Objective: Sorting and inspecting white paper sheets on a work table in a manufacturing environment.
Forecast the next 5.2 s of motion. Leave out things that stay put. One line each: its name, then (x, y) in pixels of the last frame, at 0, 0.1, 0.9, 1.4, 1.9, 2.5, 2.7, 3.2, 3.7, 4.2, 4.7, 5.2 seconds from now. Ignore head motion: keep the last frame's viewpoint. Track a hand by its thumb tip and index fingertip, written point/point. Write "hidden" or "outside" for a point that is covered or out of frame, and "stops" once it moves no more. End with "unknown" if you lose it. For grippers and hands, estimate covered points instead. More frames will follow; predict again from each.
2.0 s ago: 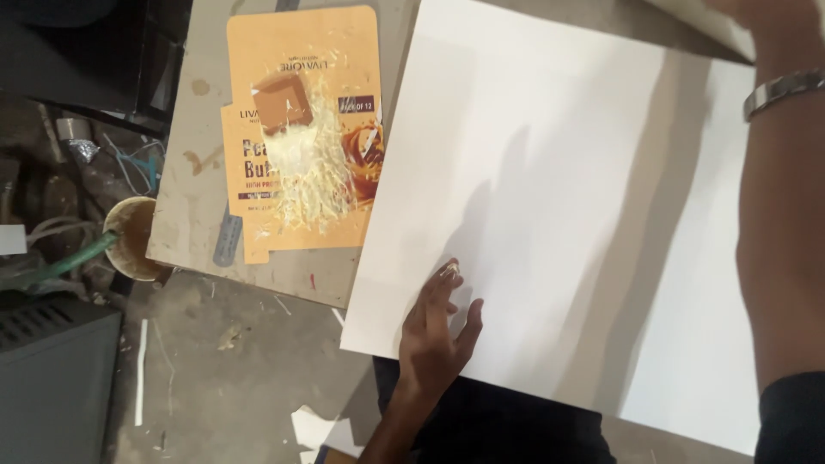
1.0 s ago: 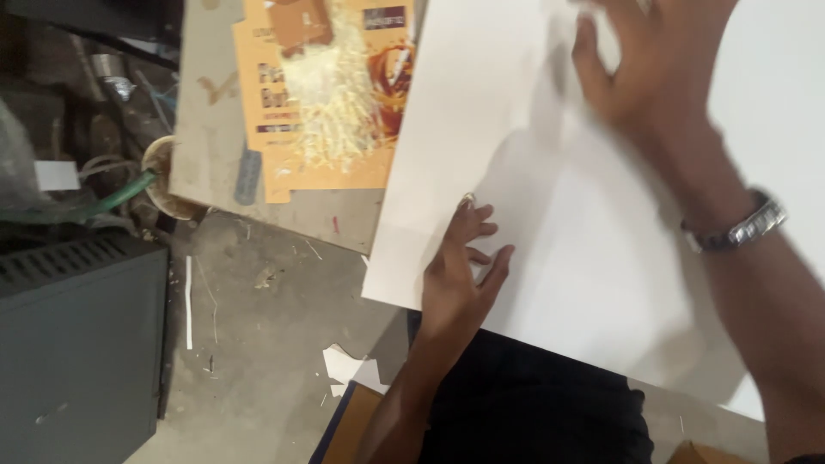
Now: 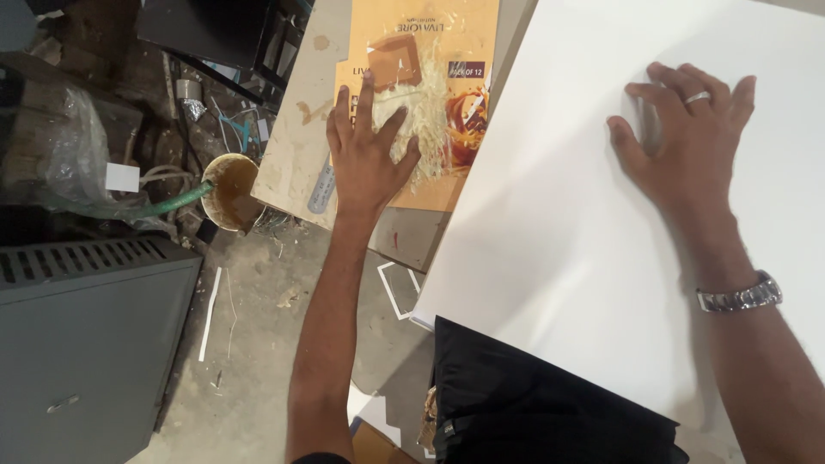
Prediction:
large white paper sheet: (664, 193) (664, 193) (664, 193) (664, 193) (676, 247) (692, 231) (683, 225) (682, 224) (703, 223) (699, 209) (703, 220) (702, 217)
left hand: (412, 141)/(402, 112) (407, 142)/(399, 121) (389, 208)/(383, 183) (454, 277)/(427, 243) (450, 287)/(412, 251) (455, 330)/(436, 253) (453, 331)/(442, 249) (452, 332)/(454, 240) (459, 328)/(453, 243) (470, 154)/(467, 91) (535, 27)/outside (537, 29)/outside
right hand: (618, 127)/(636, 98) (620, 127)/(636, 99) (623, 119)/(639, 98) (617, 132)/(633, 99) outside outside outside outside (595, 121)/(638, 80) (592, 120)/(629, 81) (594, 128)/(632, 86) (596, 129)/(636, 85)

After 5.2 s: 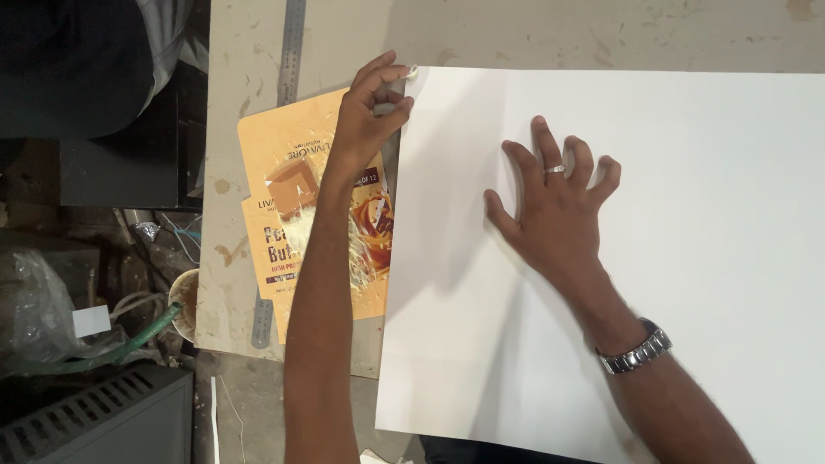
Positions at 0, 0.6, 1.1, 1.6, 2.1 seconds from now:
large white paper sheet: (619, 258) (611, 252) (604, 250) (572, 243) (572, 243)
left hand: (410, 106)/(410, 75) (406, 95)/(412, 67) (391, 97)/(399, 65) (391, 122)/(410, 103) (384, 225)/(401, 212)

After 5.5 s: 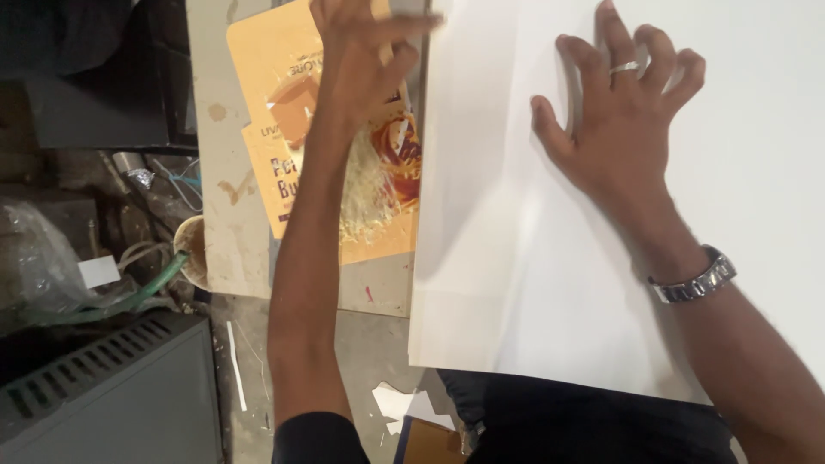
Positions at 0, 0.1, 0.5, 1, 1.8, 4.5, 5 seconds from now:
large white paper sheet: (632, 174) (632, 174) (632, 174) (632, 174) (616, 202) hidden hidden
left hand: (406, 48)/(422, 28) (408, 98)/(434, 85) (414, 279)/(417, 277) (396, 364)/(411, 363) (535, 408)/(530, 330) (568, 309)/(545, 274) (575, 307)/(545, 271)
right hand: (541, 108)/(571, 54) (543, 105)/(573, 50) (560, 105)/(588, 43) (592, 89)/(606, 87) (618, 247)/(610, 202) unknown

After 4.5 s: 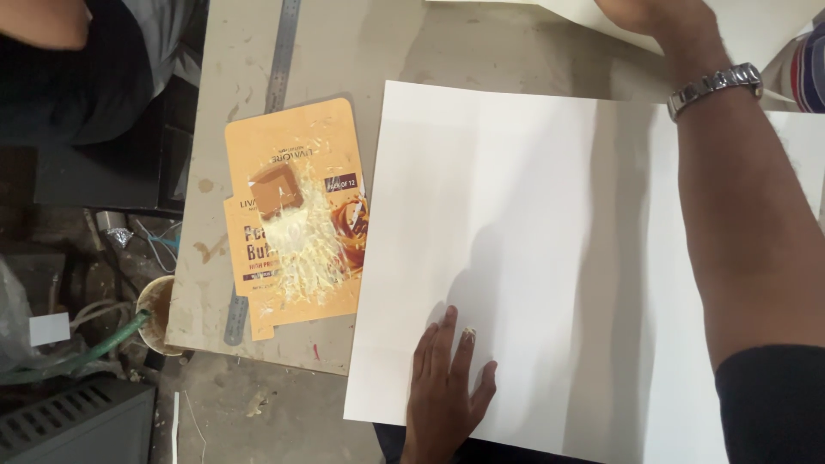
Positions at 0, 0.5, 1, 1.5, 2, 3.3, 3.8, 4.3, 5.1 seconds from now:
large white paper sheet: hidden hidden (732, 22) (736, 15) outside hidden hidden hidden hidden
left hand: (491, 366)/(468, 329) (496, 364)/(467, 326) (488, 301)/(452, 249) (509, 221)/(479, 186) (504, 217)/(488, 184) (323, 255)/(299, 228) (327, 294)/(308, 274) (370, 390)/(319, 364) (380, 395)/(328, 378)

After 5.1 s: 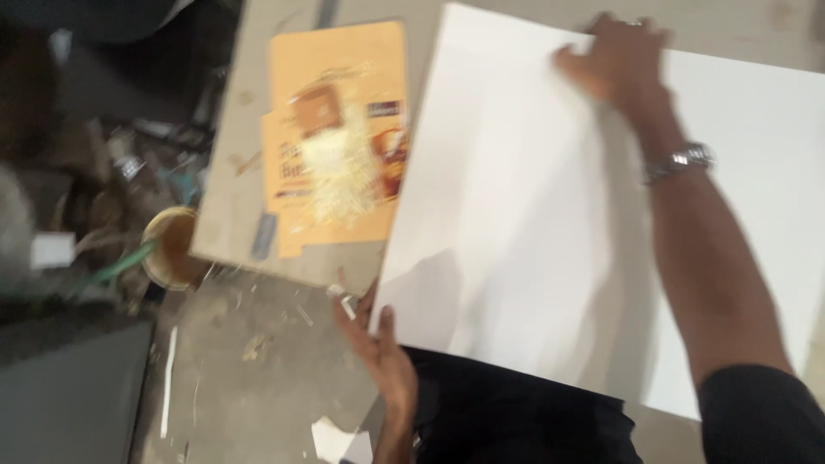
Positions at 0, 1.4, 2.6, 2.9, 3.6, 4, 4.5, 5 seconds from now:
stack of white paper sheets: (606, 213) (607, 247) (639, 241) (613, 213) stops
left hand: (393, 307)/(342, 289) (381, 312)/(320, 303) (416, 321)/(359, 306) (372, 296)/(328, 260) (427, 99)/(431, 57) (462, 61)/(467, 29) (460, 63)/(468, 41) (459, 54)/(471, 29)
right hand: (566, 54)/(593, 32) (543, 84)/(586, 93) (534, 114)/(555, 82) (535, 114)/(554, 75) (516, 108)/(548, 66) (518, 107)/(554, 70) stops

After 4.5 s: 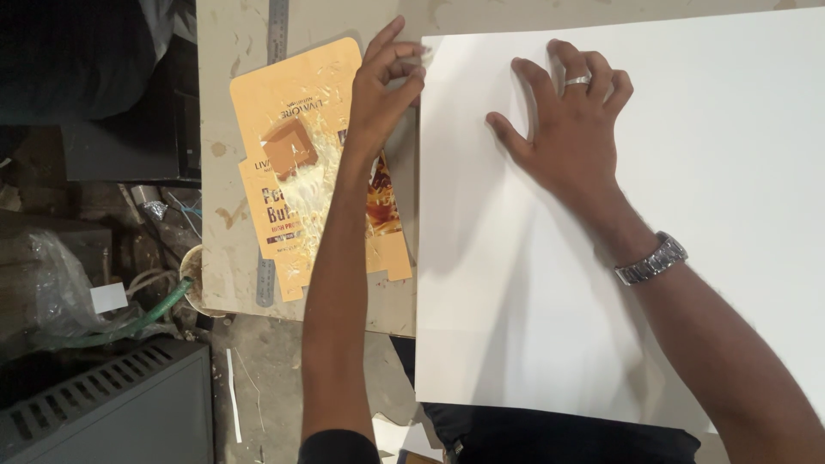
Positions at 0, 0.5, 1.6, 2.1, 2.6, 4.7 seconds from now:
left hand: (421, 77)/(424, 51) (418, 68)/(426, 36) (414, 296)/(427, 287) (416, 393)/(423, 397) (415, 104)/(412, 61) (425, 408)/(421, 398)

